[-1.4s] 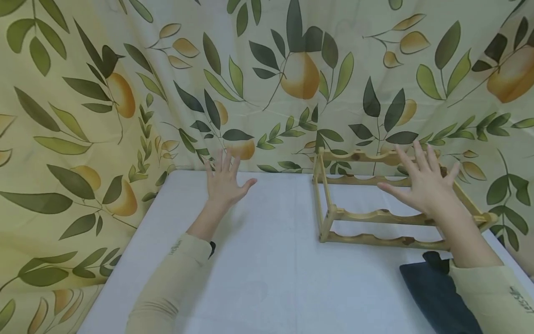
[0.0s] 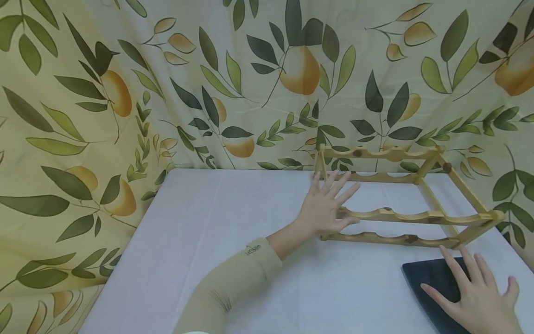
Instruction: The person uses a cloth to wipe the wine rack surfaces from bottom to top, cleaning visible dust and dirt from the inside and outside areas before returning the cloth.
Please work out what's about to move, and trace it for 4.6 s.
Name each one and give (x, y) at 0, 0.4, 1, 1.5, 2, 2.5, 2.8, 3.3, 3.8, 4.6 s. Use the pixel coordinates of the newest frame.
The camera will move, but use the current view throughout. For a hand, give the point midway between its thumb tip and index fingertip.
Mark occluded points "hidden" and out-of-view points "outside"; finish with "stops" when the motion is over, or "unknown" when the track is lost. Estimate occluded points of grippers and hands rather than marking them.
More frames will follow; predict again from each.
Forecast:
wooden wine rack: (395, 195) (395, 195) (394, 195) (394, 195) (395, 195) (389, 195) (383, 195) (369, 193) (352, 192) (334, 190)
dark blue cloth: (446, 295) (446, 295) (454, 294) (455, 293) (460, 293) (465, 286) (459, 269) (435, 242) (398, 231) (371, 220)
left hand: (366, 202) (376, 210) (373, 214) (363, 213) (363, 212) (356, 213) (348, 213) (332, 210) (314, 209) (295, 208)
right hand: (441, 263) (431, 272) (432, 284) (434, 287) (442, 286) (458, 276) (451, 257) (433, 236) (398, 226) (362, 217)

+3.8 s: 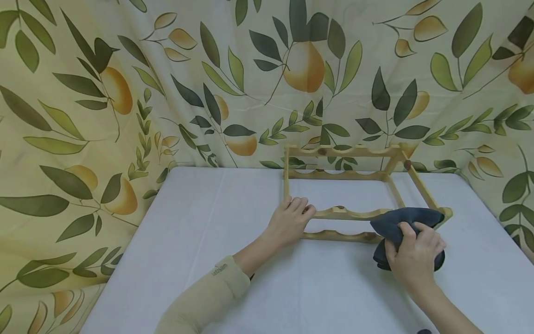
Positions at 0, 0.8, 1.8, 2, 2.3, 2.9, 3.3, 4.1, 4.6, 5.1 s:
wooden wine rack: (357, 193) (338, 191) stops
dark blue cloth: (407, 238) (378, 225) (377, 218) (378, 218) (379, 218) (398, 234) (390, 231) (391, 248) (373, 243) (368, 243)
left hand: (317, 210) (298, 209) stops
right hand: (404, 229) (367, 219) (364, 217) (363, 217) (365, 218) (383, 232) (373, 223) (373, 246) (355, 241) (347, 238)

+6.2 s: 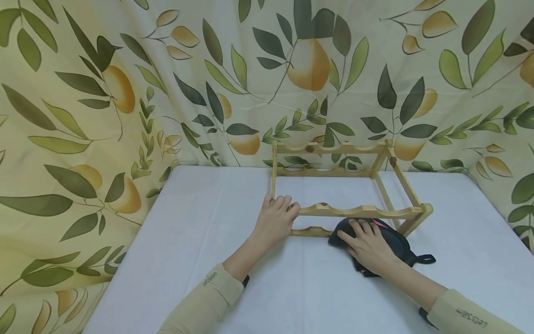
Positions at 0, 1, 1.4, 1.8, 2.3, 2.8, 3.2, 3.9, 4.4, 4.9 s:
dark blue cloth: (373, 244) (394, 248) (375, 245) (398, 249) (376, 245) (394, 248) (389, 247) (393, 248) (394, 254) (407, 232)
right hand: (350, 239) (370, 237) (353, 237) (369, 235) (355, 236) (369, 238) (365, 238) (365, 239) (369, 249) (379, 231)

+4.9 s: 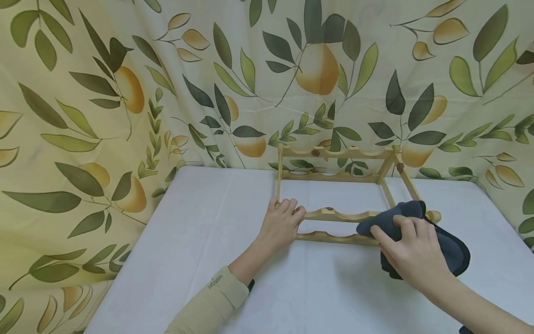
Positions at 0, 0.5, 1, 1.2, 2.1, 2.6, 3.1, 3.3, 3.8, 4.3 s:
wooden wine rack: (347, 195) (344, 200) (341, 205) (340, 207) (341, 212) stops
dark blue cloth: (416, 239) (404, 191) (364, 171) (347, 167) (332, 173) (333, 171) (333, 171) (335, 172) (342, 175) (339, 174)
left hand: (310, 214) (307, 219) (304, 224) (302, 227) (298, 233) stops
right hand: (387, 237) (376, 191) (340, 175) (327, 172) (315, 177) (316, 176) (318, 173) stops

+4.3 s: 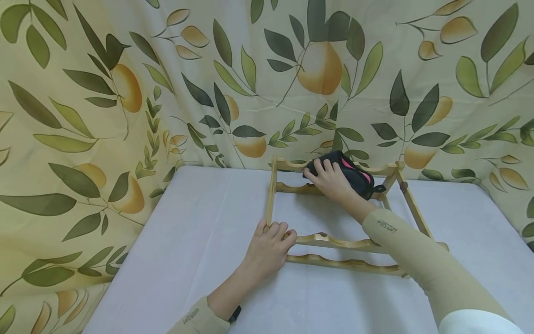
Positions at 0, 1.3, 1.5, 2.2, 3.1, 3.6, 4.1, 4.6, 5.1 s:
wooden wine rack: (345, 215) (345, 216) (345, 216) (345, 215) (346, 216) (345, 216) (344, 215) (334, 213) (327, 212)
dark blue cloth: (341, 175) (342, 180) (344, 182) (342, 179) (344, 180) (346, 178) (351, 166) (378, 171) (413, 198)
left hand: (299, 236) (299, 235) (298, 236) (298, 236) (299, 236) (299, 237) (299, 236) (297, 239) (301, 249)
right hand: (323, 173) (323, 171) (324, 173) (323, 171) (323, 171) (322, 170) (326, 155) (350, 154) (383, 181)

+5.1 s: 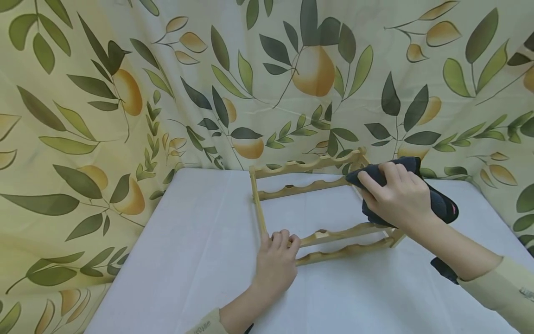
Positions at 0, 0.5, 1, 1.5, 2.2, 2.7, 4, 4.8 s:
wooden wine rack: (322, 209) (321, 209) (321, 208) (320, 211) (312, 214) (308, 214) (309, 214) (315, 217)
dark blue cloth: (402, 192) (426, 207) (433, 210) (440, 210) (437, 209) (434, 207) (430, 205) (429, 205)
left hand: (297, 245) (297, 235) (275, 217) (275, 225) (282, 247) (288, 254) (270, 237) (287, 253)
right hand: (373, 177) (390, 195) (396, 201) (406, 200) (406, 197) (404, 194) (401, 191) (399, 189)

